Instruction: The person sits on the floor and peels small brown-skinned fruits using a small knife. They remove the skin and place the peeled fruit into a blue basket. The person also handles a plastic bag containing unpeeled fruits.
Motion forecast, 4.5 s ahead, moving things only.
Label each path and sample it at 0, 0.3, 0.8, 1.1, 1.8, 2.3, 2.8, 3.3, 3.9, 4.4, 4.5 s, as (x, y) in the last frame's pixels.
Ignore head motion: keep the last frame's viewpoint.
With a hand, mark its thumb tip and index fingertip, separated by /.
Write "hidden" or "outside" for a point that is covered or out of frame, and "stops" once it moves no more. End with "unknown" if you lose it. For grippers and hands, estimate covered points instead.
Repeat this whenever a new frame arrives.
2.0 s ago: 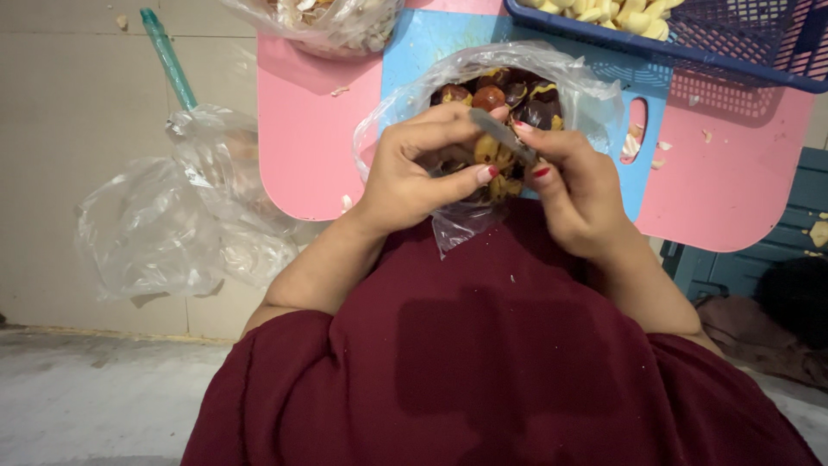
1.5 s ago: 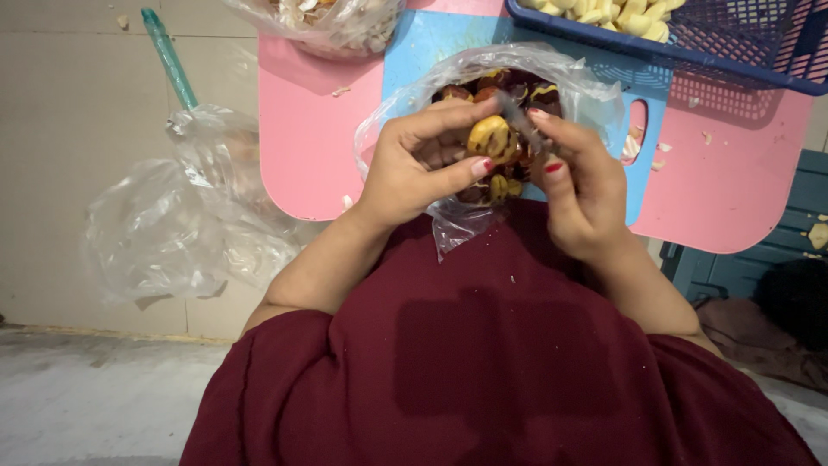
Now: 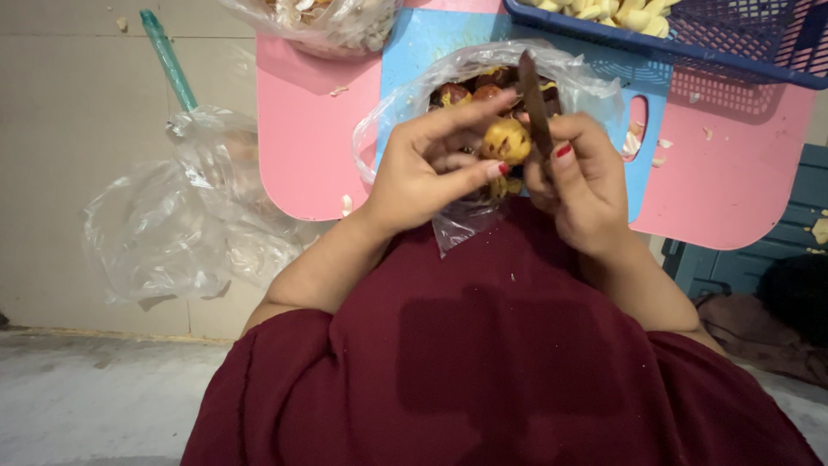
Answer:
small knife: (538, 119) (548, 116) (537, 123) (506, 143) (494, 136) (510, 122) (515, 123) (527, 117) (537, 108) (491, 139) (488, 140)
peeled yellow fruit with brown spots: (506, 141) (503, 151) (465, 112) (464, 104) (468, 127) (483, 130) (486, 115) (489, 118) (474, 97) (476, 105) (475, 108)
left hand: (497, 168)/(506, 102) (492, 173)/(506, 112) (463, 131)/(463, 89) (464, 127)/(455, 81) (482, 148)/(465, 115) (488, 148)/(473, 116) (483, 139)/(473, 83) (487, 147)/(490, 84) (454, 104)/(476, 64) (472, 137)/(466, 71) (470, 143)/(466, 82)
right hand: (557, 154)/(531, 134) (566, 151)/(544, 126) (552, 154)/(546, 107) (528, 167)/(529, 116) (517, 156)/(511, 114) (529, 154)/(522, 119) (536, 155)/(525, 118) (547, 152)/(535, 118) (549, 143)/(543, 91) (519, 163)/(516, 106) (514, 164)/(507, 110)

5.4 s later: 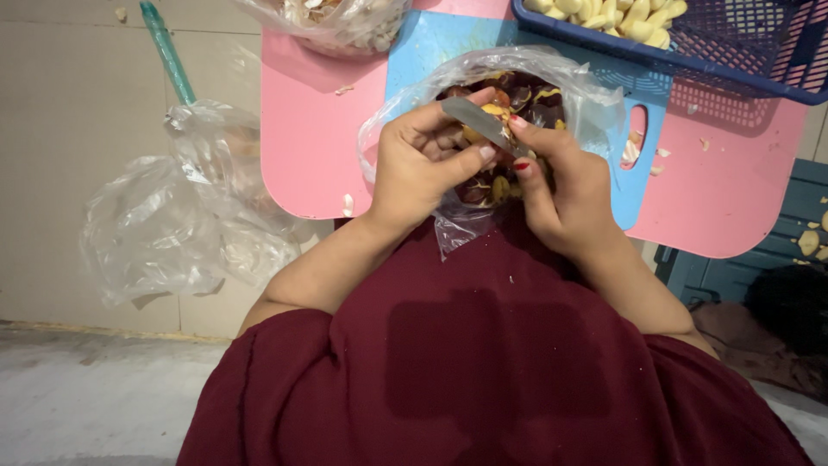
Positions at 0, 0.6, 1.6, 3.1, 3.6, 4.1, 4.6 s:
small knife: (499, 135) (502, 128) (542, 128) (709, 47) (651, 59) (640, 41) (532, 137)
peeled yellow fruit with brown spots: (488, 124) (491, 135) (499, 126) (661, 67) stops
blue plastic basket: (681, 35) (681, 35) (681, 35) (675, 20) (688, 4) (696, 23) (663, 26)
left hand: (487, 151)/(489, 94) (496, 155)/(499, 99) (490, 149)/(494, 100) (548, 164)/(561, 117) (514, 158)/(559, 124) (546, 181)/(564, 142) (505, 153)/(512, 105)
right hand: (521, 160)/(521, 123) (526, 152)/(526, 118) (516, 161)/(530, 115) (668, 121)/(741, 34) (630, 117)/(725, 25) (616, 117)/(696, 18) (546, 174)/(548, 108)

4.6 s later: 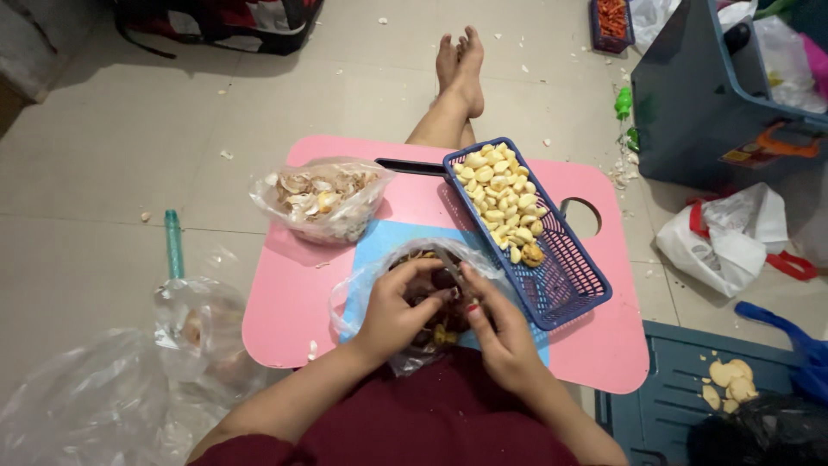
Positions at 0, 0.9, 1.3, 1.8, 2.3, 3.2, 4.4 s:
small knife: (461, 282) (449, 278) (446, 297) (450, 296) (449, 293) (447, 284) (445, 286)
left hand: (446, 294)/(446, 265) (436, 285)/(436, 252) (434, 286)/(435, 258) (431, 289)/(425, 258) (437, 293)/(431, 256) stops

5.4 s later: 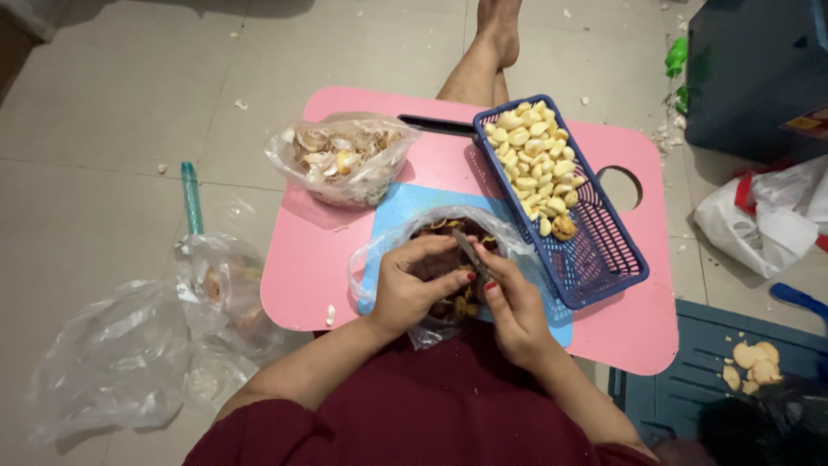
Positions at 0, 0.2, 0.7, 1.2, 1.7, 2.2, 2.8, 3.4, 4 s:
small knife: (477, 263) (489, 267) (478, 271) (471, 278) (473, 282) (474, 275) (477, 275) (479, 262) (471, 287)
right hand: (491, 284)/(479, 247) (504, 282)/(491, 247) (492, 291)/(490, 252) (490, 296)/(479, 257) (490, 297)/(485, 256) (488, 293)/(482, 261) (488, 294)/(482, 256) (492, 289)/(487, 262) (490, 302)/(484, 259)

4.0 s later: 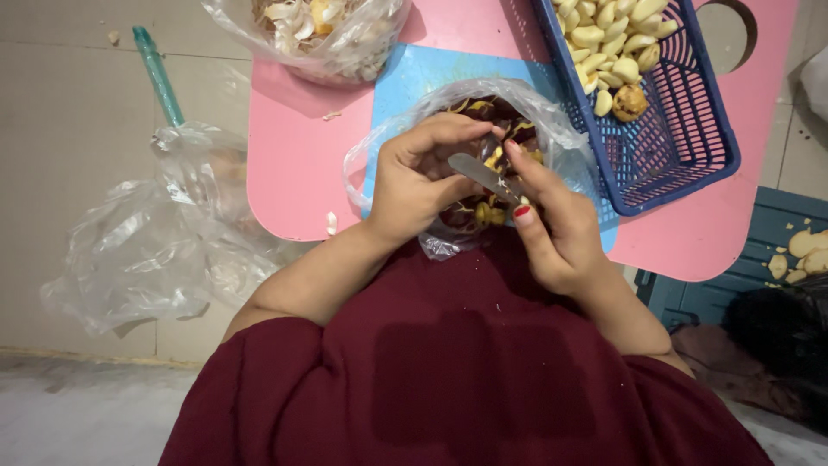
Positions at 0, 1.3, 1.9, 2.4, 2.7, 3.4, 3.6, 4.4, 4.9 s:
small knife: (498, 186) (499, 169) (501, 178) (536, 149) (495, 187) (497, 172) stops
left hand: (480, 178)/(484, 128) (489, 185)/(481, 147) (489, 183)/(484, 148) (487, 177)/(481, 114) (479, 176)/(475, 127) (482, 178)/(478, 125) (486, 181)/(486, 130) (485, 182)/(487, 136) (483, 169)/(488, 121)
right hand: (521, 206)/(518, 148) (515, 196)/(512, 155) (519, 198)/(516, 154) (543, 194)/(540, 140) (518, 208)/(518, 151) (517, 197)/(514, 161) (519, 196)/(518, 163) (518, 188)/(518, 149) (523, 191)/(528, 135)

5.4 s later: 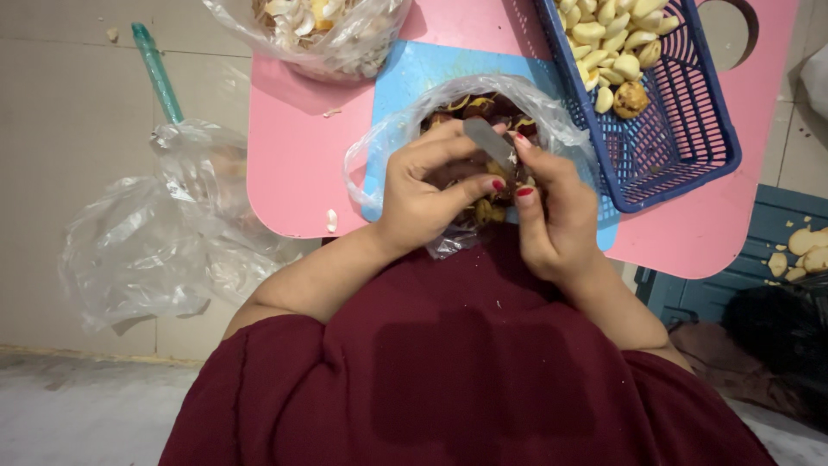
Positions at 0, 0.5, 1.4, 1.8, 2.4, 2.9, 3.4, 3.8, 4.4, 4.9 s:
small knife: (505, 157) (498, 178) (547, 146) (503, 162) (496, 168) (496, 171) (501, 171) (501, 160) (512, 142) (492, 167)
dark brown-skinned fruit: (499, 158) (498, 154) (491, 131) (486, 131) (487, 140) (489, 145) (496, 148) (497, 146) (498, 161) (495, 142)
left hand: (491, 182)/(498, 138) (488, 180)/(493, 133) (476, 150)/(486, 93) (472, 156)/(474, 98) (482, 174)/(475, 119) (485, 181)/(492, 120) (488, 184)/(501, 119) (488, 180)/(497, 118) (496, 182)/(503, 124) (491, 171)/(497, 100)
right hand: (522, 187)/(522, 143) (520, 196)/(520, 144) (549, 176)/(557, 134) (524, 190)/(524, 136) (522, 193)/(516, 146) (524, 194)/(522, 149) (523, 192)/(526, 139) (520, 185)/(525, 135) (528, 177)/(532, 146) (513, 186)/(527, 118)

